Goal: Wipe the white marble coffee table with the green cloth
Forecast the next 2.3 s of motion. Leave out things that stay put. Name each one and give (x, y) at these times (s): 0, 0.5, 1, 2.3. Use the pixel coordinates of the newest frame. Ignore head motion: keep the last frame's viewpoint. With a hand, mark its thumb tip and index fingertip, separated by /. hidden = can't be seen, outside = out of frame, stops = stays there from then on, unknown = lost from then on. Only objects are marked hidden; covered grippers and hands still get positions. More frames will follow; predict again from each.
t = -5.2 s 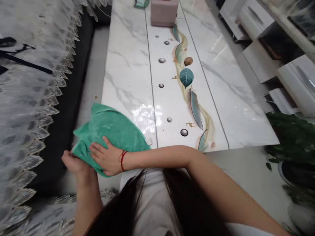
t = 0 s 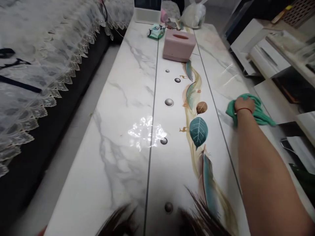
green cloth: (249, 110) (125, 95) (98, 182) (158, 114)
right hand: (242, 91)/(238, 92) (110, 107)/(105, 100) (112, 193)/(88, 195) (158, 122)/(150, 111)

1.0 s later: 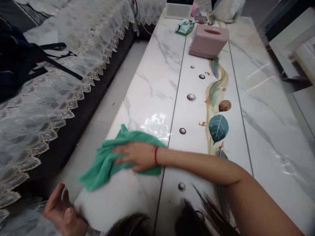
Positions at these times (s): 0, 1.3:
green cloth: (123, 155) (178, 108)
right hand: (133, 165)/(115, 163) (177, 115)/(170, 104)

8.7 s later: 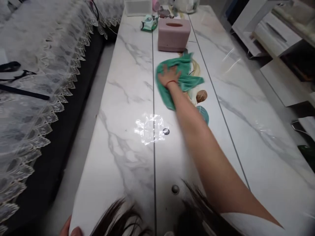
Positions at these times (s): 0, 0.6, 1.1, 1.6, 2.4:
green cloth: (176, 77) (166, 95) (250, 125) (104, 156) (270, 158)
right hand: (160, 75)/(167, 70) (159, 100)/(157, 90) (224, 110)/(227, 104) (96, 169)/(84, 159) (243, 146)/(248, 133)

